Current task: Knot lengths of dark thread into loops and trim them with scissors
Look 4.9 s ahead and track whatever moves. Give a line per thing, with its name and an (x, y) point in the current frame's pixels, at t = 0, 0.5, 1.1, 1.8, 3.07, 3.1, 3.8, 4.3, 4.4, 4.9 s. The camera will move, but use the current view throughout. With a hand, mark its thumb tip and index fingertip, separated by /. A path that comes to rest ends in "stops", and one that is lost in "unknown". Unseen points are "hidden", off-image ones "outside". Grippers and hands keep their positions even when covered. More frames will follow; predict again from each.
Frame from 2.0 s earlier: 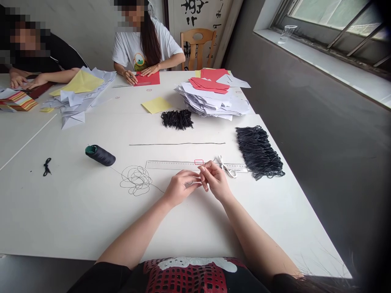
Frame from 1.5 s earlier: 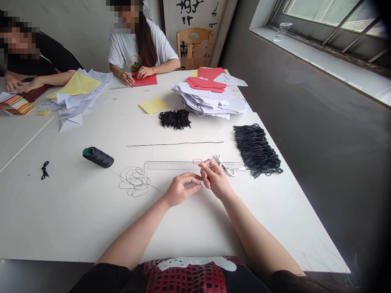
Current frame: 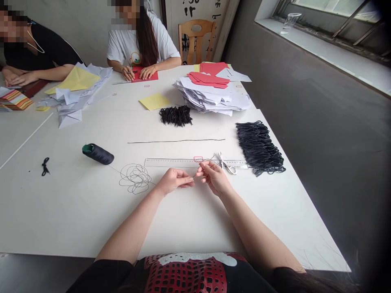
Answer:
length of thin dark thread: (196, 174) (202, 172) (205, 171) (202, 172) (199, 171) (199, 171) (198, 176) stops
left hand: (195, 179)/(194, 182) (195, 181)/(193, 185) (191, 176)/(189, 170) (198, 181)/(199, 186) (197, 178)/(196, 174) (198, 178)/(197, 172) (196, 184)/(197, 191) (192, 183)/(197, 191) (195, 183)/(196, 192) (196, 187)/(193, 194)
right hand: (201, 163)/(202, 167) (212, 156)/(214, 159) (217, 153)/(219, 158) (210, 157)/(211, 162) (205, 160)/(207, 166) stops

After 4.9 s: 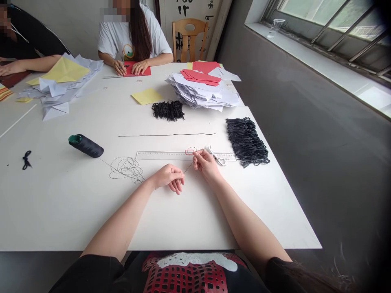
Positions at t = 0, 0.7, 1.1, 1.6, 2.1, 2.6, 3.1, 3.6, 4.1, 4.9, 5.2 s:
length of thin dark thread: (188, 168) (188, 167) (189, 168) (189, 166) (184, 160) (187, 161) (180, 161) (177, 164) (182, 160) stops
left hand: (186, 177)/(183, 185) (183, 171)/(188, 184) (182, 172)/(187, 184) (183, 168)/(184, 183) (180, 160)/(181, 156) (182, 168)/(181, 173) (174, 154)/(177, 158) (175, 154)/(178, 156) (177, 156)/(181, 156) (180, 158)/(184, 159) (180, 158)/(185, 159)
right hand: (194, 152)/(196, 156) (194, 151)/(196, 156) (194, 151)/(195, 156) (198, 149)/(199, 155) (192, 154)/(192, 157) (199, 149)/(198, 152) (181, 164)/(180, 167) (174, 165)/(172, 169) (183, 160)/(181, 163) (179, 165)/(179, 170) (179, 165)/(180, 171)

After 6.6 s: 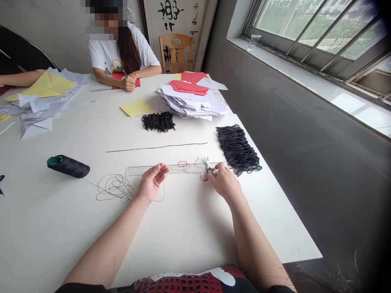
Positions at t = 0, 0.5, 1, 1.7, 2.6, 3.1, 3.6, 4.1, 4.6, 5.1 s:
small silver scissors: (208, 168) (211, 170) (187, 181) (175, 195) (175, 196) stops
left hand: (160, 165)/(161, 166) (142, 158)/(141, 159) (166, 170)/(169, 173) (171, 172)/(174, 176) (172, 173)/(174, 177) (172, 173)/(174, 177) (167, 169)/(171, 172) (170, 175)/(175, 175) (172, 175)/(177, 176) (170, 171)/(173, 174)
right hand: (208, 175)/(215, 172) (210, 177)/(215, 173) (187, 189)/(187, 188) (174, 206)/(186, 204) (173, 206)/(183, 205) (174, 205)/(181, 206) (185, 203)/(180, 199) (175, 183)/(172, 182) (174, 183)/(172, 187) (179, 178)/(181, 183)

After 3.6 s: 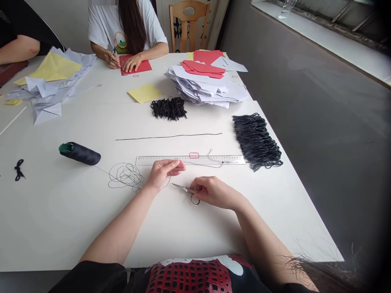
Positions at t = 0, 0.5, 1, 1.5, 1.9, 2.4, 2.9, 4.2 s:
left hand: (179, 160)/(183, 163) (183, 167)/(188, 167) (185, 167)/(189, 168) (182, 163)/(185, 166) (177, 159)/(179, 163) (175, 157)/(178, 162) (192, 172)/(196, 177) (191, 175)/(194, 180)
right hand: (197, 196)/(192, 191) (188, 176)/(184, 174) (187, 175)/(183, 180) (193, 170)/(193, 176) (196, 171)/(193, 174) (198, 170)/(194, 171) (191, 171)/(189, 173) (191, 166)/(193, 174)

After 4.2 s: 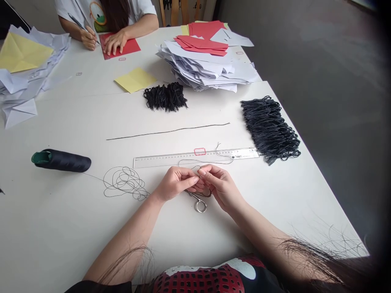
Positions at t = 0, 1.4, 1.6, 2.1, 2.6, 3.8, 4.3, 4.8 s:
length of thin dark thread: (199, 169) (202, 167) (201, 167) (198, 167) (197, 166) (201, 169) (236, 164) (314, 223)
left hand: (201, 179)/(204, 184) (202, 177)/(202, 179) (202, 177)/(201, 182) (197, 171)/(197, 175) (197, 170)/(196, 175) (191, 170)/(190, 172) (50, 152)/(47, 157) (96, 161)/(84, 149)
right hand: (200, 169)/(202, 177) (203, 167)/(207, 174) (202, 166)/(205, 173) (200, 169)/(201, 178) (197, 173)/(197, 181) (218, 169)/(220, 173) unknown

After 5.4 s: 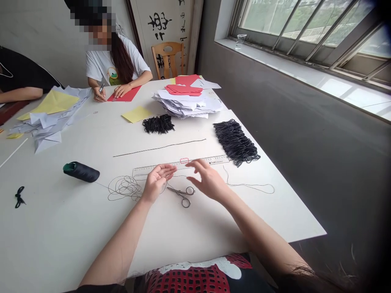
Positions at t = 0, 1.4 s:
left hand: (169, 179)/(172, 167) (183, 177)/(184, 183)
right hand: (191, 177)/(188, 169) (188, 175)/(187, 178)

